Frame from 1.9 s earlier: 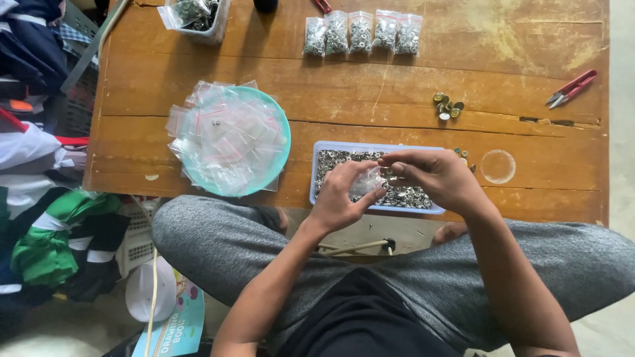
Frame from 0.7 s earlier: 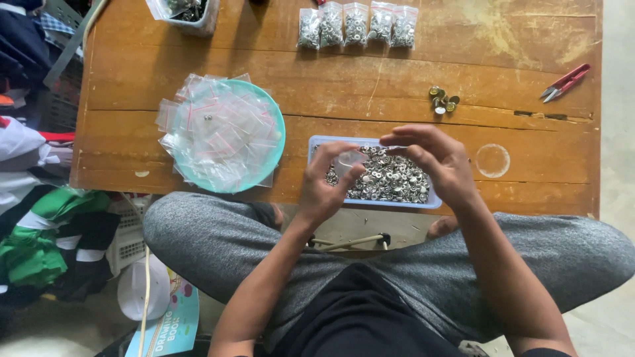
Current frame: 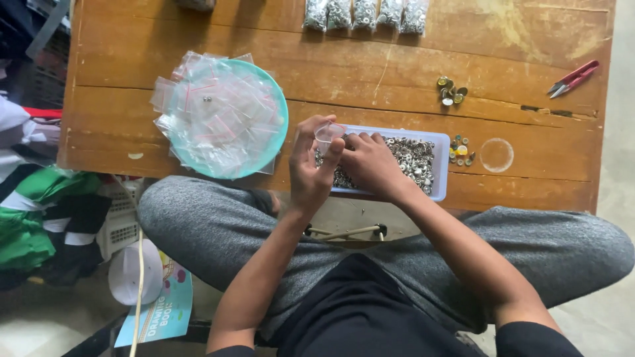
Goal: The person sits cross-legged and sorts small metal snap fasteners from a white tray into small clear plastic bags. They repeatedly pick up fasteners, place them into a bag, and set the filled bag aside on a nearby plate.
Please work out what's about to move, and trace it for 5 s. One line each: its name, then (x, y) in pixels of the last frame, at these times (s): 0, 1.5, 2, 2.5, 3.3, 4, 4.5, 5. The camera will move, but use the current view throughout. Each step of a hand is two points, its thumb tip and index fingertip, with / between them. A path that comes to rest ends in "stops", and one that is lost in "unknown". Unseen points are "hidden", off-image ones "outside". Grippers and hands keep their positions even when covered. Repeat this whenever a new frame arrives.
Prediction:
small clear zip bag: (328, 139) (333, 140) (335, 144) (339, 144) (341, 143) (338, 143) (340, 146) (350, 153)
left hand: (341, 142)/(330, 117) (344, 145)/(338, 122) (346, 147)/(338, 125) (351, 146)/(346, 126) (353, 146)/(347, 127) (351, 147)/(345, 129) (354, 150)/(347, 131) (360, 162)/(358, 138)
right hand: (340, 161)/(341, 155) (366, 162)/(360, 157) (353, 165)/(358, 161) (387, 163)/(381, 166) (403, 156)/(389, 146) (409, 155)/(397, 146) (445, 149)/(435, 146) (462, 162)/(461, 159)

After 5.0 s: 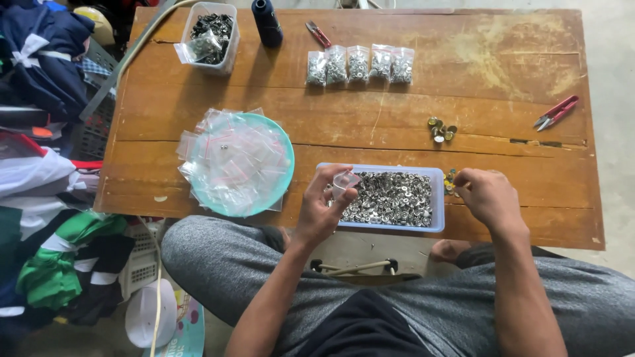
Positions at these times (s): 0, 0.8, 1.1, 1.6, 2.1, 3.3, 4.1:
small clear zip bag: (344, 183) (350, 183) (352, 185) (353, 185) (361, 192) (371, 206) (373, 207)
left hand: (353, 191)/(352, 170) (362, 187)/(362, 167) (362, 188)/(363, 170) (365, 190)/(366, 171) (376, 197)/(374, 177) (388, 213)/(384, 185) (390, 215)/(388, 190)
right hand: (458, 189)/(457, 186) (389, 192)/(382, 186) (397, 187)/(387, 183) (398, 180)/(390, 179) (393, 184)/(385, 180) (387, 199)/(379, 185) (384, 205)/(379, 195)

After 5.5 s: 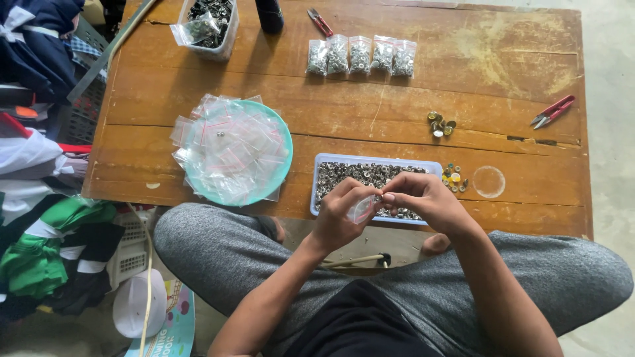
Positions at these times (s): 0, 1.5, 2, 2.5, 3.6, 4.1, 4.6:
small clear zip bag: (362, 208) (358, 206) (358, 201) (363, 193) (359, 191) (358, 194) (359, 202)
left hand: (380, 204)/(382, 191) (379, 203)/(373, 200) (380, 197)/(369, 200) (385, 191)/(370, 198) (382, 189)/(368, 196) (377, 197)/(364, 198) (379, 198)/(369, 204)
right hand: (385, 198)/(379, 194) (380, 197)/(384, 208) (398, 192)/(388, 180) (389, 179)/(375, 173) (382, 187)/(371, 180) (366, 201)/(371, 194) (366, 201)/(367, 197)

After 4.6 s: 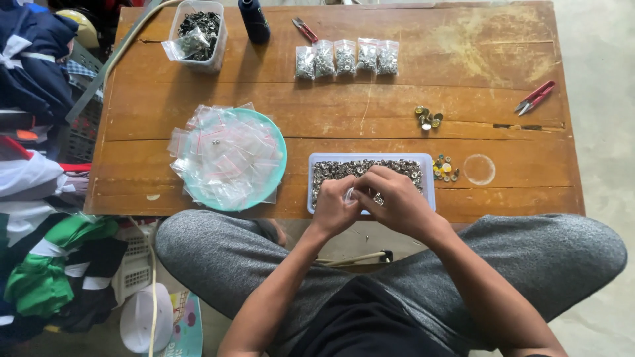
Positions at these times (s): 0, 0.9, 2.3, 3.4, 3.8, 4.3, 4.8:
small clear zip bag: (350, 196) (360, 191) (324, 170) (352, 189) (350, 189) (351, 187) (343, 183)
left hand: (369, 191)/(360, 197) (377, 206)/(371, 183) (339, 177)/(325, 161) (369, 200)/(354, 179) (368, 200)/(354, 181) (368, 194)/(353, 178) (366, 187)/(350, 173)
right hand: (357, 194)/(357, 190) (375, 191)/(368, 196) (351, 196)/(346, 193) (366, 193)/(366, 187) (368, 188)/(371, 184) (371, 182)/(367, 176) (368, 184)/(370, 169)

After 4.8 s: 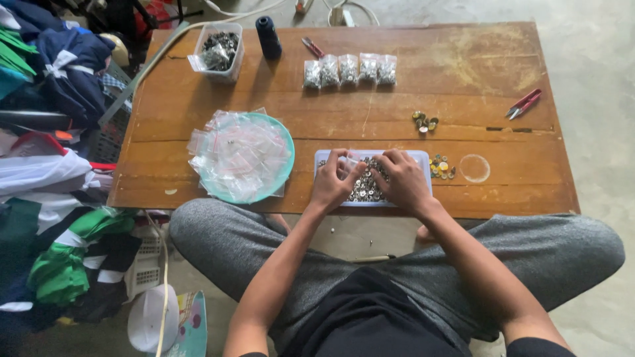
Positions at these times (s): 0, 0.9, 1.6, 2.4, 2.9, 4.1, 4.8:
small clear zip bag: (347, 165) (317, 161) (330, 161) (347, 167) (349, 167) (348, 182) (355, 175)
left hand: (368, 165)/(353, 158) (325, 157)/(322, 147) (344, 163)/(338, 151) (363, 175)/(353, 161) (362, 175)/(355, 161) (361, 189)/(355, 172) (369, 187)/(362, 165)
right hand: (371, 172)/(373, 158) (337, 190)/(332, 190) (383, 171)/(380, 166) (391, 171)/(383, 166) (390, 173)/(384, 172) (388, 176)/(384, 167) (372, 173)/(370, 165)

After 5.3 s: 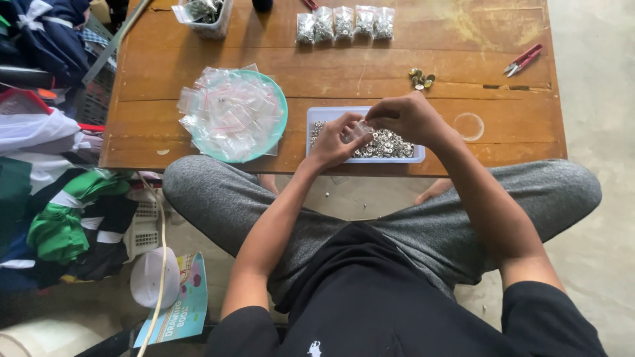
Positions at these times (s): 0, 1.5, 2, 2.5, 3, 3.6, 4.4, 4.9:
small clear zip bag: (357, 131) (348, 118) (350, 122) (355, 124) stops
left hand: (374, 140)/(366, 121) (365, 123)/(355, 110) (370, 126)/(353, 118) (371, 129)/(363, 120) (370, 127)/(363, 119) (369, 130)/(364, 120) (370, 134)/(368, 115) (370, 131)/(368, 113)
right hand: (370, 124)/(365, 117) (393, 125)/(393, 121) (380, 134)/(376, 133) (379, 129)/(378, 119) (380, 133)/(371, 129) (381, 121)/(374, 115) (390, 119)/(380, 117) (372, 152)/(359, 139)

